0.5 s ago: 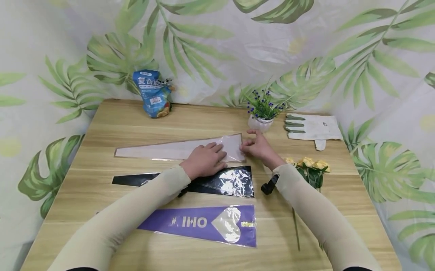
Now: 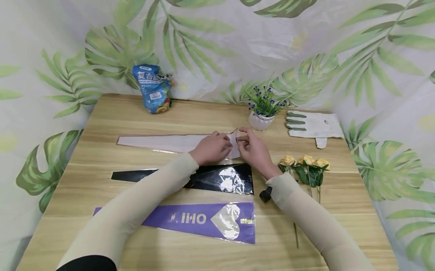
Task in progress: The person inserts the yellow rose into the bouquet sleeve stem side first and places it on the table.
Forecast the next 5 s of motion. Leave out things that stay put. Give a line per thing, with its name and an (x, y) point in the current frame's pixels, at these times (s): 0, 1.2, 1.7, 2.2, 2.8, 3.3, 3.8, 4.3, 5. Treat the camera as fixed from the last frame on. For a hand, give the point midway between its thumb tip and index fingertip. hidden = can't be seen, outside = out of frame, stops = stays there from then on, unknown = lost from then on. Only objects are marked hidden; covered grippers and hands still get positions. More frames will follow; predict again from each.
pale pink bouquet sleeve: (182, 144) (180, 143) (181, 143) (180, 144) (185, 139) (185, 139) (183, 143) (177, 150) (174, 148)
yellow rose: (288, 170) (288, 182) (297, 149) (287, 136) (279, 136) (279, 132) (283, 137) (275, 142) (278, 141)
left hand: (223, 147) (223, 142) (224, 141) (225, 143) (227, 149) (231, 152) (227, 144) (229, 141) (222, 153)
right hand: (232, 137) (278, 172) (297, 139) (291, 134) (283, 133) (283, 129) (287, 134) (280, 138) unknown

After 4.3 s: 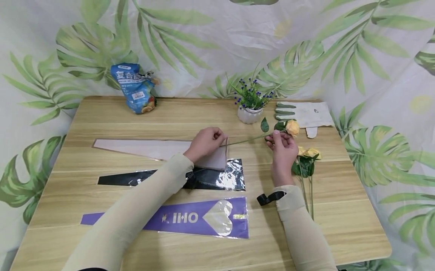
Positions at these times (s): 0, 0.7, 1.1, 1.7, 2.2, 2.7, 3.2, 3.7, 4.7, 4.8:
pale pink bouquet sleeve: (163, 150) (159, 149) (157, 147) (164, 145) (170, 144) (173, 144) (175, 144) (176, 141) stops
yellow rose: (262, 136) (265, 135) (267, 134) (251, 137) (241, 141) (235, 141) (233, 143) (231, 141) hidden hidden
left hand: (217, 138) (210, 150) (208, 145) (212, 143) (217, 144) (220, 143) (223, 142) stops

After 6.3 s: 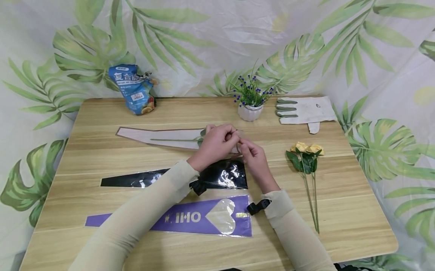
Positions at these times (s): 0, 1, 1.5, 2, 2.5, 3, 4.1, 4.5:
black bouquet sleeve: (198, 178) (198, 178) (198, 178) (158, 173) (166, 172) (163, 174) (151, 175) (150, 174)
yellow rose: (198, 139) (193, 137) (186, 138) stops
left hand: (226, 137) (192, 140) unknown
right hand: (230, 141) (218, 136) (229, 137) (233, 159) (226, 162) (231, 160) (229, 164) (224, 162)

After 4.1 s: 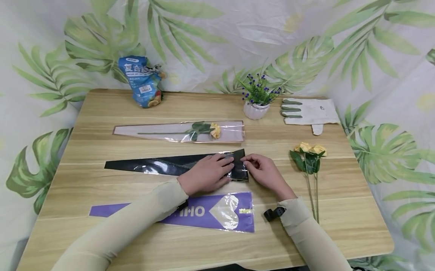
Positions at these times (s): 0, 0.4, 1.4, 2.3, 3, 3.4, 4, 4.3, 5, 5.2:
yellow rose: (307, 172) (307, 172) hidden (293, 150) (281, 153) (282, 158) (277, 154) (276, 155) (265, 159) (265, 159)
left hand: (224, 171) (225, 164) (225, 161) (225, 161) (224, 160) (224, 160) (227, 159) (227, 159) (230, 158) (230, 158)

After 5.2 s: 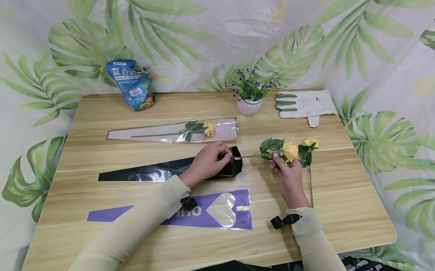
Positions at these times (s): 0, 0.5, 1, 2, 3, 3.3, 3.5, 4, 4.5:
black bouquet sleeve: (173, 169) (174, 166) (177, 165) (181, 164) (182, 159) (183, 159) (183, 160) (183, 164) (186, 162)
yellow rose: (259, 155) (251, 157) (244, 158) (242, 159) (241, 161) (242, 160) (244, 160) (233, 158) (233, 159)
left hand: (224, 156) (225, 156) (228, 155) (231, 155) (231, 156) (232, 155) (234, 156) (235, 156) (239, 157)
right hand: (266, 153) (258, 156) (251, 159) (240, 161) (246, 165) (245, 159) (245, 159) (240, 163) (236, 166)

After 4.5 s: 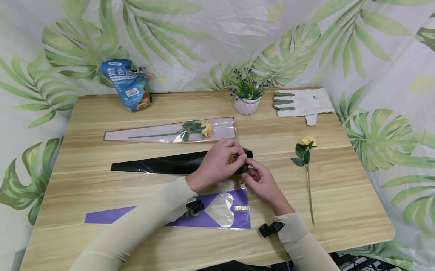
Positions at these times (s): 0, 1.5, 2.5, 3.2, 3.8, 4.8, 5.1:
black bouquet sleeve: (184, 163) (173, 161) stops
purple bouquet sleeve with heart: (181, 215) (181, 215) (169, 194) (170, 191) (167, 194) (165, 192) (164, 192)
yellow rose: (231, 159) (194, 159) (185, 158) stops
right hand: (234, 166) (236, 165) (230, 183) stops

